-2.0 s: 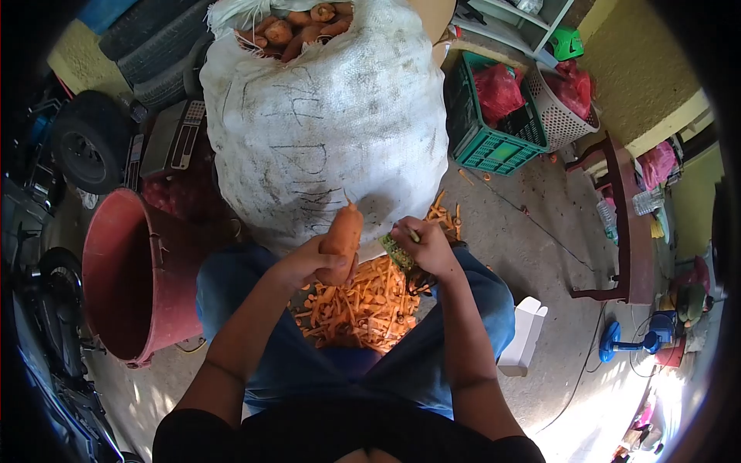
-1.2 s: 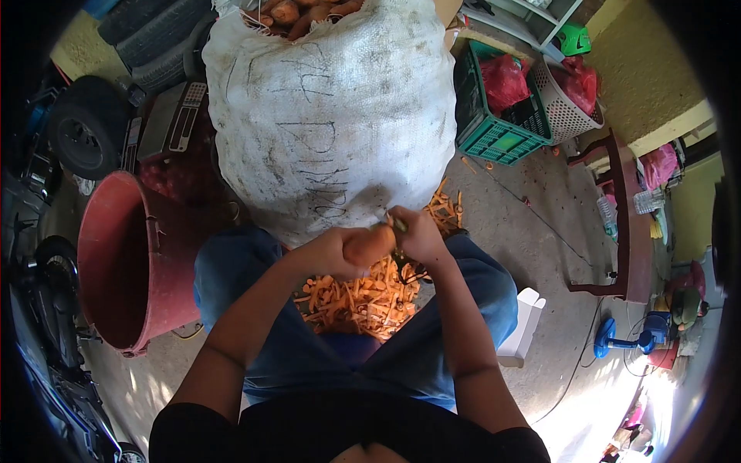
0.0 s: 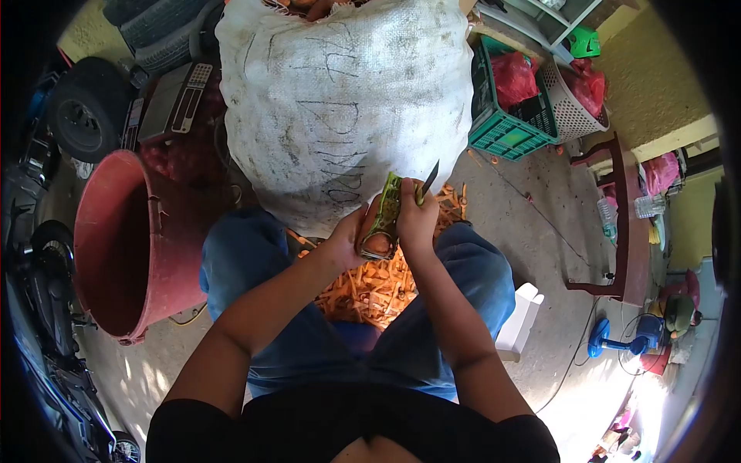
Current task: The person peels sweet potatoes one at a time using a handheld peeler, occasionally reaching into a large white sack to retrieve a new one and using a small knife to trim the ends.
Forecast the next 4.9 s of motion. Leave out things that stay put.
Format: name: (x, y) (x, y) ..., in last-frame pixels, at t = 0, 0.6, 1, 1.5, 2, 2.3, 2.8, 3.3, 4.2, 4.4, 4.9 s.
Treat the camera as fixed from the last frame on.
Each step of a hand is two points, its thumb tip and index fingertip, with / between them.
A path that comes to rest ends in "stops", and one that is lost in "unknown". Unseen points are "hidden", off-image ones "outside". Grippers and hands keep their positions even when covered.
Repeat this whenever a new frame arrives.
large orange carrot: (374, 229) (377, 238) (386, 254) (378, 244) (376, 245) (377, 235) (379, 238) (385, 246) (375, 244) (385, 255) (391, 261)
green handheld peeler: (384, 216) (430, 192) (442, 190) (412, 200) (409, 201) (411, 205) (439, 195) (457, 187) (402, 205) (461, 189) (452, 186)
small knife: (427, 183) (470, 174) (476, 180) (449, 190) (447, 190) (459, 185) (484, 183) (498, 179) (438, 194) (497, 184) (491, 178)
left hand: (368, 202)/(391, 208) (380, 210)/(397, 226) (387, 225)/(401, 241) (379, 212)/(397, 225) (378, 211)/(395, 225) (383, 206)/(401, 216) (380, 209)/(398, 228) (387, 215)/(403, 233) (379, 209)/(398, 222) (388, 219)/(401, 231) (394, 227)/(405, 243)
right hand: (406, 181)/(399, 187) (454, 169)/(444, 175) (465, 171)/(459, 180) (436, 174)/(432, 180) (434, 175)/(431, 183) (439, 177)/(432, 184) (466, 173)/(456, 175) (482, 168)/(471, 175) (429, 177)/(426, 181) (488, 170)/(474, 176) (482, 168)/(470, 176)

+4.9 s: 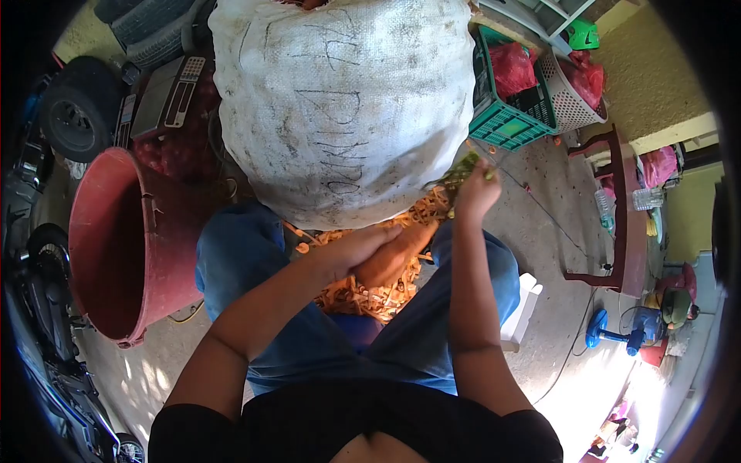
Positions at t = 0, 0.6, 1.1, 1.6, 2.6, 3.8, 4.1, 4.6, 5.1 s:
large orange carrot: (394, 255) (387, 250) (379, 226) (377, 235) (377, 231) (375, 234) (389, 246) (387, 244) (379, 242)
green handheld peeler: (454, 177) (453, 176) (394, 206) (390, 217) (407, 206) (402, 209) (453, 177) (426, 187) (395, 209)
small knife: (493, 169) (488, 167) (430, 187) (433, 193) (459, 186) (457, 188) (495, 174) (472, 173) (442, 191)
left hand: (396, 219)/(407, 236) (388, 213)/(404, 229) (373, 199)/(393, 208) (378, 203)/(400, 212) (380, 203)/(399, 212) (375, 202)/(397, 221) (392, 212)/(406, 232) (385, 213)/(400, 231) (378, 207)/(399, 222)
right hand: (484, 158)/(472, 167) (479, 155)/(469, 163) (418, 174)/(417, 178) (415, 179)/(412, 185) (435, 177)/(429, 179) (431, 178)/(423, 182) (482, 162)/(470, 164) (456, 165)/(447, 171) (426, 177)/(422, 181)

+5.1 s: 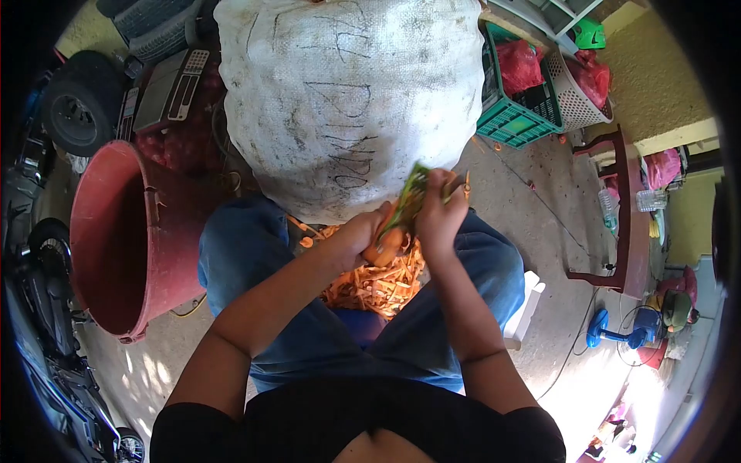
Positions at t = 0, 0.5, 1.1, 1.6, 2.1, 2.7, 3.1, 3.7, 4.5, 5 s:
large orange carrot: (387, 237) (382, 203) (385, 210) (405, 250) (392, 218) (399, 204) (395, 197) (399, 192) (371, 193) (377, 203)
green handheld peeler: (404, 204) (419, 226) (409, 243) (392, 270) (403, 237) (407, 237) (401, 234) (395, 230) (401, 235) (405, 241)
small knife: (452, 186) (424, 196) (405, 209) (370, 199) (427, 177) (421, 173) (420, 172) (426, 177) (392, 203) (390, 213)
left hand: (386, 201)/(407, 218) (391, 224)/(383, 193) (388, 229)/(390, 198) (417, 269)/(427, 237) (386, 235)/(383, 205) (389, 248)/(409, 203) (388, 237)/(405, 203) (384, 227)/(402, 207) (379, 212)/(378, 180) (381, 223)/(385, 192)
right hand: (436, 172)/(431, 177) (430, 195)/(429, 188) (407, 209)/(407, 198) (370, 226)/(366, 220) (410, 185)/(406, 192) (403, 188)/(393, 190) (402, 184)/(391, 184) (411, 180)/(405, 178) (399, 204)/(403, 193) (396, 214)/(404, 202)

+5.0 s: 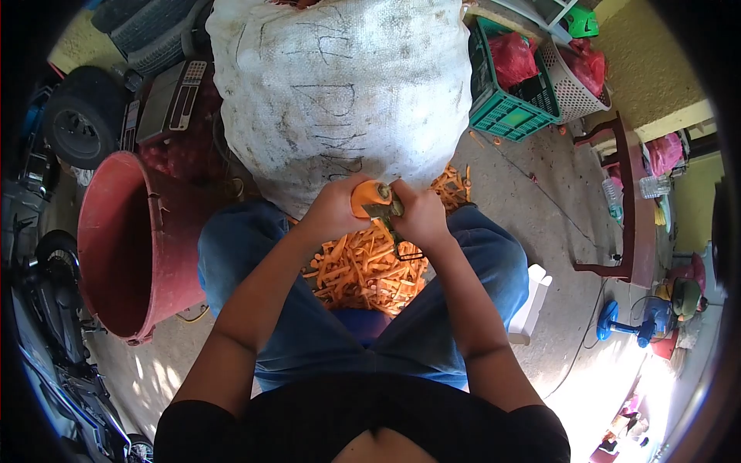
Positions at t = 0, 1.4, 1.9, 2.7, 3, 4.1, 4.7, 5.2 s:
large orange carrot: (368, 198) (366, 210) (398, 306) (139, 270) hidden hidden hidden hidden
large orange carrot: hidden hidden hidden hidden hidden outside (360, 191) (379, 212)
green handheld peeler: (399, 235) (390, 239) (384, 231) (390, 238) (389, 240) (398, 225) (445, 189) (408, 192)
small knife: (383, 208) (387, 201) (372, 196) (372, 202) (369, 210) (377, 195) (484, 154) (455, 161)
left hand: (373, 218)/(376, 187) (364, 230)/(359, 197) (383, 330)/(413, 296) (146, 266)/(142, 261) (212, 32)/(210, 29) outside (360, 157)/(390, 174) (370, 185)/(392, 192)
right hand: (389, 208)/(397, 197) (386, 209)/(389, 199) (379, 206)/(383, 203) (382, 210)/(387, 204) (383, 219)/(384, 207) (390, 203)/(393, 193) (462, 151)/(452, 153) (429, 160)/(418, 167)

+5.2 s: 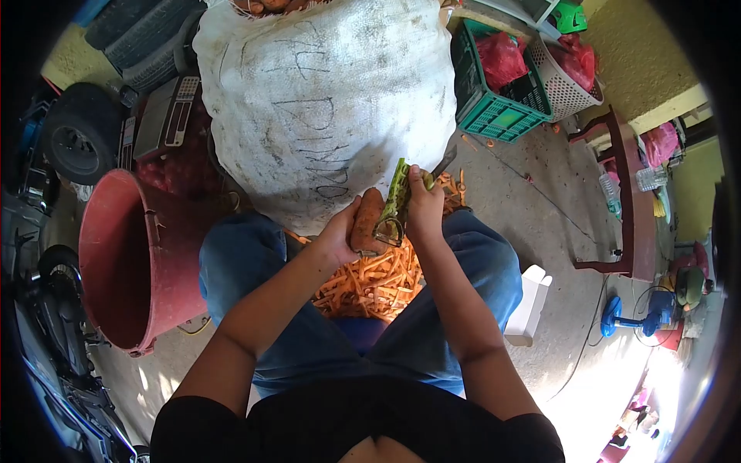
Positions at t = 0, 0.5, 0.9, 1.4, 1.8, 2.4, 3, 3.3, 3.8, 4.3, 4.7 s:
large orange carrot: (368, 222) (368, 219) (370, 227) (367, 233) (376, 243) (372, 237) (371, 232) (370, 230) (363, 221) (383, 260) (363, 236)
green handheld peeler: (395, 201) (391, 199) (382, 210) (372, 212) (439, 178) (426, 186) (424, 189) (381, 210) (389, 201) (444, 174) (369, 210)
small knife: (440, 168) (441, 167) (416, 169) (408, 180) (477, 159) (470, 159) (469, 163) (416, 175) (435, 163) (482, 162) (410, 177)
left hand: (358, 196)/(380, 201) (362, 193)/(382, 196) (365, 200)/(384, 207) (363, 202)/(379, 208) (375, 214)/(390, 229) (374, 207)/(391, 220) (376, 208)/(394, 223) (366, 198)/(384, 210) (361, 191)/(380, 197) (385, 227)/(396, 244) (365, 200)/(382, 205)
right hand: (414, 168)/(403, 175) (416, 162)/(402, 171) (397, 174)/(396, 184) (391, 173)/(390, 180) (461, 153)/(455, 165) (450, 158)/(443, 166) (448, 161)/(440, 167) (399, 172)/(398, 183) (404, 166)/(398, 176) (465, 153)/(457, 162) (387, 176)/(390, 180)

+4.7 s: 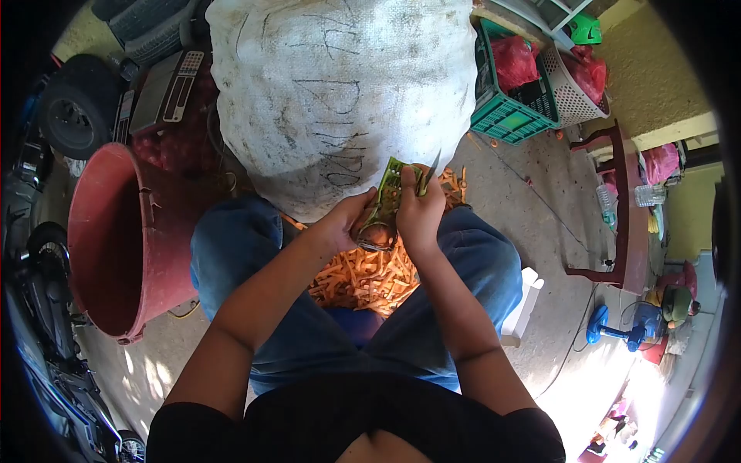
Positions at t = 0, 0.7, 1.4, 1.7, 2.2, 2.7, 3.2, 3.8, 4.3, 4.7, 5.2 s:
large orange carrot: (373, 228) (375, 226) (394, 256) (374, 226) (378, 218) (387, 234) (396, 257) (392, 248) (378, 237) (375, 230) (383, 231)
green handheld peeler: (384, 203) (390, 204) (455, 168) (389, 204) (423, 184) (460, 164) (454, 162) (450, 166) (400, 193) (390, 204) (424, 183)
small knife: (430, 172) (431, 174) (490, 163) (437, 175) (478, 162) (502, 160) (485, 159) (484, 161) (437, 179) (434, 181) (475, 159)
left hand: (377, 191)/(394, 198) (374, 196)/(393, 207) (393, 219)/(403, 234) (378, 187)/(399, 198) (379, 192)/(399, 204) (390, 209)/(404, 228) (398, 220)/(410, 239) (395, 220)/(407, 241) (383, 204)/(396, 221) (382, 195)/(401, 208) (382, 200)/(400, 218)
right hand: (408, 168)/(408, 173) (414, 168)/(413, 171) (474, 153)/(467, 160) (415, 170)/(410, 173) (451, 155)/(440, 162) (486, 148)/(475, 155) (477, 147)/(471, 155) (474, 150)/(465, 160) (424, 164)/(424, 166) (413, 173)/(412, 176) (450, 156)/(440, 165)

